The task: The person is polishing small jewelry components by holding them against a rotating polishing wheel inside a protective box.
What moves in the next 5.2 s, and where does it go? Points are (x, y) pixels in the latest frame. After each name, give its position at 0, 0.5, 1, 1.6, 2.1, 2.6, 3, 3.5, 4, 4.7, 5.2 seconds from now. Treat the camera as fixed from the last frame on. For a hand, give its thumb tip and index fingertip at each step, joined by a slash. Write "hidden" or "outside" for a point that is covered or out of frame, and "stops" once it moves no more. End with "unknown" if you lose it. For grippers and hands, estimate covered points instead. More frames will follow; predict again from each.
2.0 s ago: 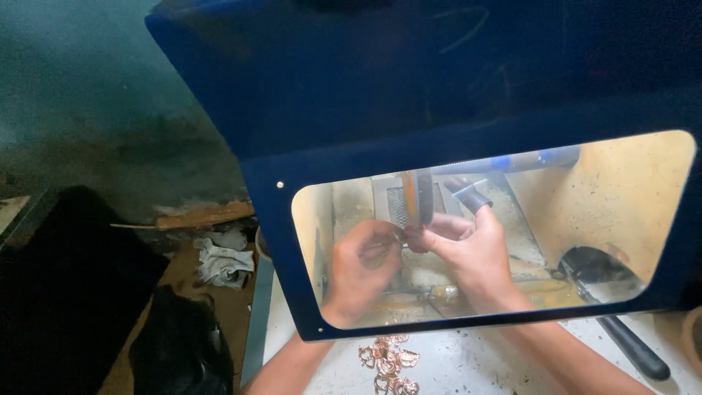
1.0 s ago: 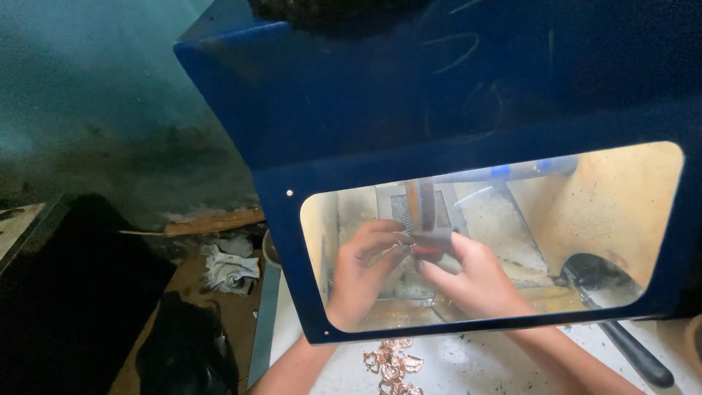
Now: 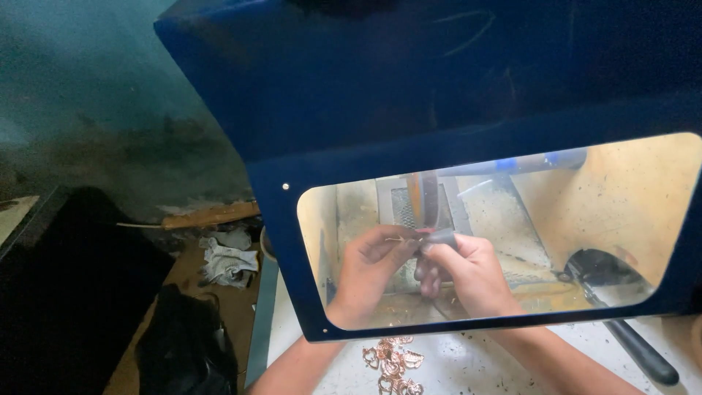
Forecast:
left hand: (420, 241)/(421, 228) (413, 238)/(408, 220) (413, 234)/(406, 219) (414, 234)/(405, 219) (416, 258)/(411, 244) (419, 254)/(412, 239) (419, 229)/(409, 223) (423, 236)/(410, 222) (413, 237)/(402, 224) (417, 253)/(425, 249) (419, 252)/(429, 239)
right hand: (424, 249)/(423, 269) (427, 232)/(429, 255) (423, 229)/(428, 255) (422, 229)/(433, 265) (432, 256)/(424, 274) (432, 251)/(436, 281) (426, 230)/(425, 251) (428, 233)/(438, 263) (418, 235)/(432, 272) (424, 256)/(444, 289) (430, 256)/(442, 220)

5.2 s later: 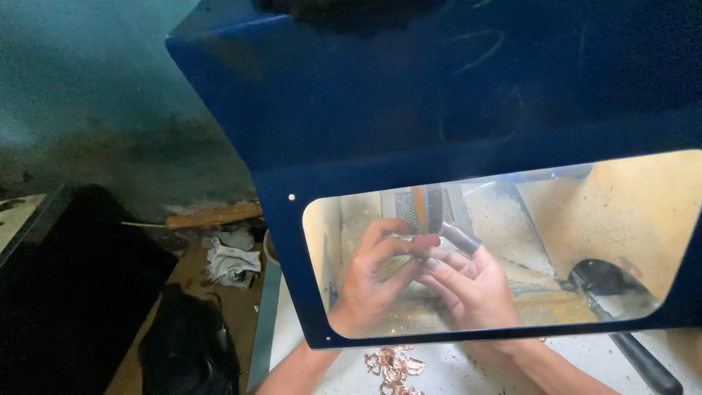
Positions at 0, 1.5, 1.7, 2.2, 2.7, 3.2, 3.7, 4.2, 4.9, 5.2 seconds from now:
small rose-gold filigree jewelry piece: (423, 258) (416, 258) (425, 262) (421, 251) (419, 236) (425, 246) (418, 234) (426, 237) (414, 228) (430, 254)
left hand: (420, 260)/(430, 248) (425, 256)/(428, 244) (411, 253)/(421, 249) (413, 245)/(424, 243) (415, 233)/(411, 220) (416, 253)/(415, 244) (411, 245)/(410, 243) (421, 238)/(417, 233) (408, 241)/(409, 233) (411, 260)/(416, 261)
right hand: (431, 264)/(443, 227) (417, 260)/(424, 229) (428, 251)/(431, 229) (428, 253)/(444, 218) (424, 233)/(433, 207) (434, 247)/(446, 215) (425, 254)/(406, 240) (430, 243)/(417, 240) (417, 242)/(396, 249) (432, 270)/(414, 257)

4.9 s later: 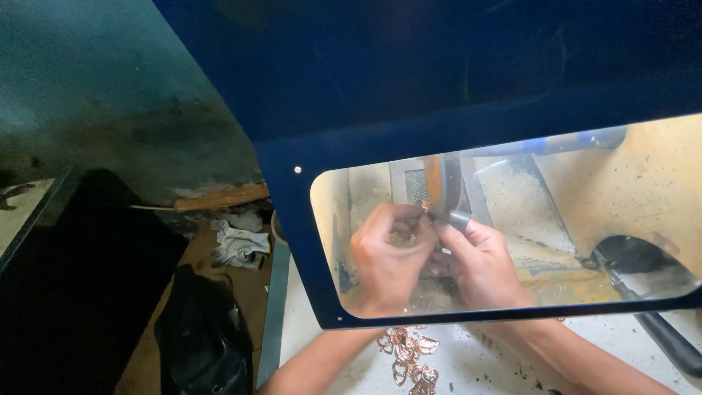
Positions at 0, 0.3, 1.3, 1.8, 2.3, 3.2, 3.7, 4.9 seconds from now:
small rose-gold filigree jewelry piece: (427, 206) (444, 233) (438, 216) (438, 232) (440, 215) (439, 241) (438, 214) (446, 229)
left hand: (421, 220)/(422, 212) (425, 239)/(430, 240) (433, 216)/(432, 208) (423, 239)/(427, 235) (430, 219)/(434, 210) (435, 250)/(431, 244) (431, 218)/(432, 216) (444, 249)/(436, 245)
right hand: (430, 221)/(407, 228) (445, 250)/(426, 237) (440, 220)/(429, 228) (435, 243)/(429, 268) (437, 218)/(433, 233) (439, 254)/(416, 253) (439, 219)/(432, 240) (446, 240)/(459, 274)

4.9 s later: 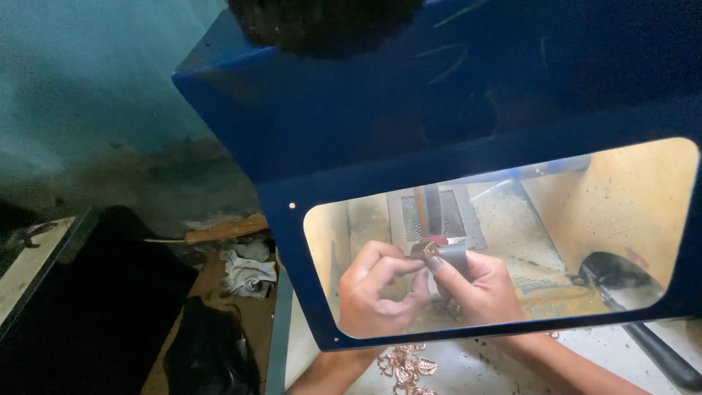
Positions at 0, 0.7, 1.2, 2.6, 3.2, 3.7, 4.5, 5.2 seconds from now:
small rose-gold filigree jewelry piece: (431, 250) (435, 241) (417, 233) (417, 253) (424, 246) (431, 239) (419, 242) (428, 241)
left hand: (427, 269)/(420, 265) (428, 239)/(435, 240) (419, 232)/(425, 230) (410, 256)/(416, 248) (421, 249)/(400, 218) (430, 243)/(398, 222) (418, 245)/(384, 228) (421, 242)/(403, 236)
right hand: (434, 261)/(448, 293) (439, 247)/(441, 267) (420, 238)/(437, 272) (426, 270)/(417, 254) (434, 251)/(447, 281) (440, 234)/(442, 259) (425, 243)/(434, 278) (430, 245)/(457, 278)

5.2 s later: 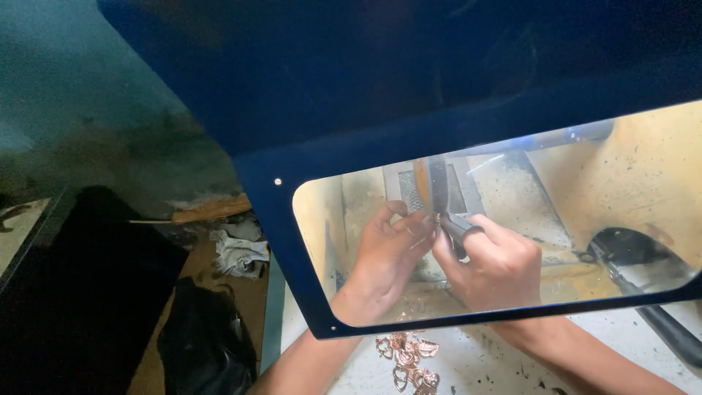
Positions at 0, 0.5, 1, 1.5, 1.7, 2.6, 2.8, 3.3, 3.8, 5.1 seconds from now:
small rose-gold filigree jewelry piece: (435, 219) (429, 218) (424, 211) (419, 225) (427, 229) (420, 227) (429, 230) (433, 217) (434, 216) (445, 270)
left hand: (428, 221)/(408, 214) (430, 219)/(406, 209) (423, 218)/(395, 212) (420, 234)/(388, 217) (430, 239)/(398, 220) (426, 236)/(416, 224) (432, 241)/(421, 228) (440, 226)/(421, 218) (436, 222)/(420, 220) (431, 263)/(420, 245)
right hand: (439, 225)/(469, 260) (435, 219)/(467, 253) (429, 216)/(453, 249) (426, 230)/(427, 247) (437, 234)/(433, 245) (433, 226)/(429, 230) (438, 228)/(431, 232) (441, 216)/(448, 241) (440, 212)/(446, 237) (446, 268)/(447, 269)

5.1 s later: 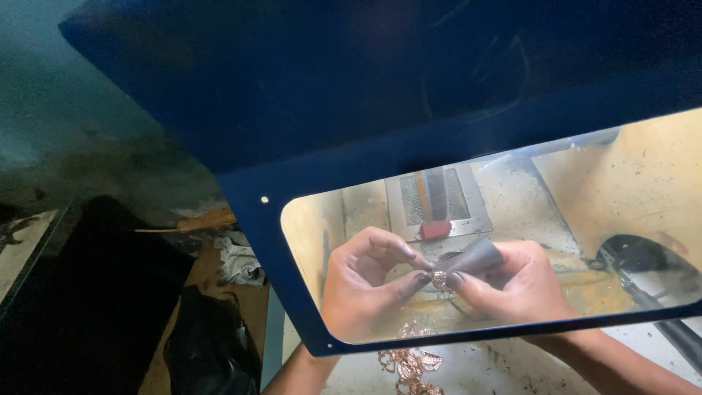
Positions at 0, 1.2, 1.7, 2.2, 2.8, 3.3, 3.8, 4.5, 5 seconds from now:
small rose-gold filigree jewelry piece: (441, 281) (428, 224) (470, 307) (531, 346) hidden hidden hidden hidden hidden
left hand: (425, 275)/(414, 256) (417, 226)/(413, 221) (466, 305)/(468, 290) (493, 299)/(498, 298) (398, 241)/(402, 230) (394, 240)/(403, 230) (406, 241)/(409, 233) (424, 261)/(434, 256) (423, 252)/(431, 255)
right hand: (444, 278)/(445, 279) (437, 222)/(444, 248) (486, 207)/(489, 219) (483, 211)/(487, 223) (447, 316)/(447, 304) (418, 327)/(449, 322) (439, 297)/(437, 282) (437, 268)/(448, 215) (440, 260)/(423, 246)

